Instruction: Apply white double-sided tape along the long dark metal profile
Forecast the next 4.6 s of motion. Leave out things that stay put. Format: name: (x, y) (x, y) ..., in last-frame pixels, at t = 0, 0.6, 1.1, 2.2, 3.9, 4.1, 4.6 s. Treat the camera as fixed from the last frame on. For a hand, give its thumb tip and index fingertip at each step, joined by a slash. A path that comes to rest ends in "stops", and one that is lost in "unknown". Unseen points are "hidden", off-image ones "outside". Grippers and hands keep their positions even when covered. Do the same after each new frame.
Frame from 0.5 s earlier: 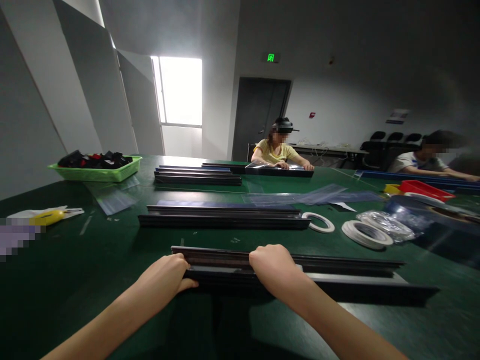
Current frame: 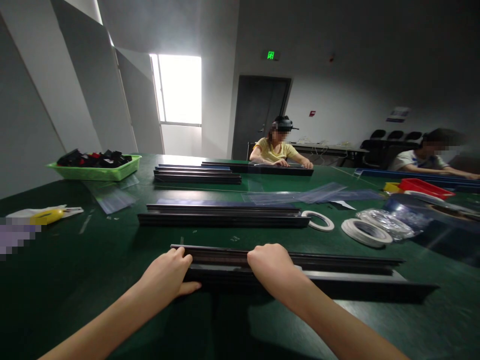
long dark metal profile: (291, 274) (291, 274) (292, 274) (285, 274) (279, 271) (269, 267) (264, 264)
left hand: (197, 280)/(191, 265) (206, 281)/(203, 268) (209, 280)/(207, 272) (212, 280)/(207, 272) (206, 279)/(205, 265) (200, 277)/(201, 262) (199, 272)/(196, 263)
right hand: (259, 266)/(257, 268) (258, 269)/(257, 268) (262, 265)/(260, 266) (261, 268)/(258, 266) (265, 262)/(260, 264) (264, 260)/(259, 263) (267, 259)/(261, 258)

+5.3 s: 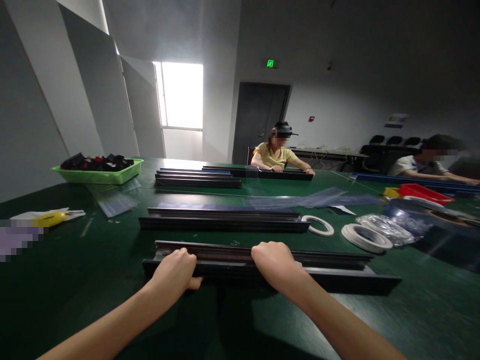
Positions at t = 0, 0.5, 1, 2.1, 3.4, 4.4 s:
left hand: (199, 274)/(194, 267) (200, 274)/(194, 266) (200, 275)/(193, 267) (207, 275)/(200, 265) (200, 278)/(191, 274) (210, 280)/(204, 270)

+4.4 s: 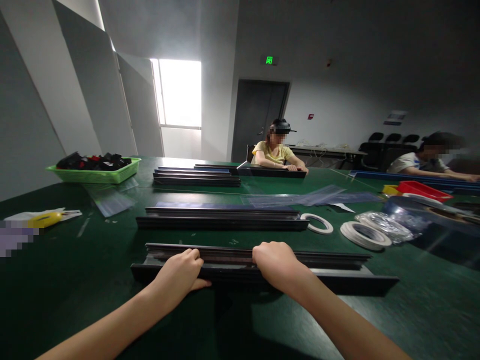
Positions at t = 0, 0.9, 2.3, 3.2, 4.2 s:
long dark metal profile: (259, 269) (253, 270) (253, 270) (241, 272) (242, 272)
left hand: (208, 279)/(202, 269) (200, 281)/(191, 272) (209, 282)/(205, 270) (197, 282)/(192, 276) (199, 290)/(194, 268)

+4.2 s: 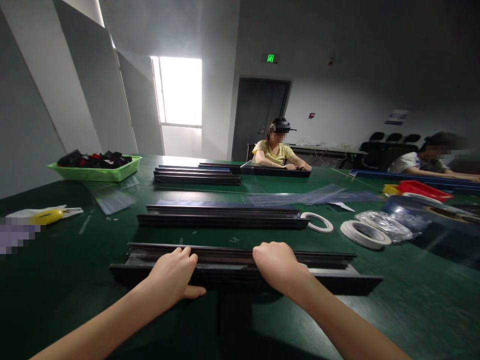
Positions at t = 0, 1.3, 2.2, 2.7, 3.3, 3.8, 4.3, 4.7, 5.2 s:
long dark metal profile: (243, 269) (238, 269) (234, 269) (233, 269) (233, 270) (232, 270) (231, 271) (221, 271) (221, 270)
left hand: (200, 287)/(196, 265) (207, 281)/(201, 279) (203, 284)/(204, 267) (203, 281)/(191, 269) (204, 284)/(199, 273) (211, 281)/(205, 272) (209, 281)/(200, 282) (198, 283)/(190, 277) (197, 282)/(190, 274)

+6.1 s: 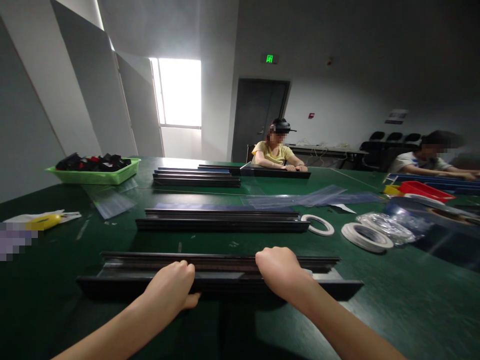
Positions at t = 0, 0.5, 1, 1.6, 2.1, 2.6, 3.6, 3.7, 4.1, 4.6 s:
left hand: (195, 290)/(190, 282) (195, 290)/(190, 282) (195, 290)/(189, 282) (196, 291)/(189, 281) (195, 293)/(198, 275) (208, 291)/(205, 280) (203, 291)/(189, 281) (204, 292)/(187, 282) (204, 298)/(194, 278) (210, 296)/(202, 284)

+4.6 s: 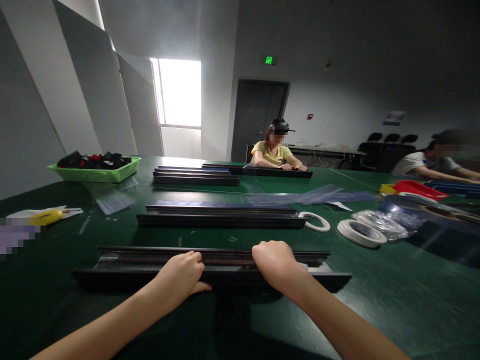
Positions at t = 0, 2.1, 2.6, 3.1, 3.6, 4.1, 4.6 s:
long dark metal profile: (214, 270) (206, 272) (206, 272) (206, 272) (194, 269) stops
left hand: (209, 285)/(202, 275) (207, 281)/(188, 273) (206, 286)/(197, 274) (211, 287)/(208, 275) (196, 282)/(191, 281) (200, 282)/(196, 269) (200, 283)/(197, 267)

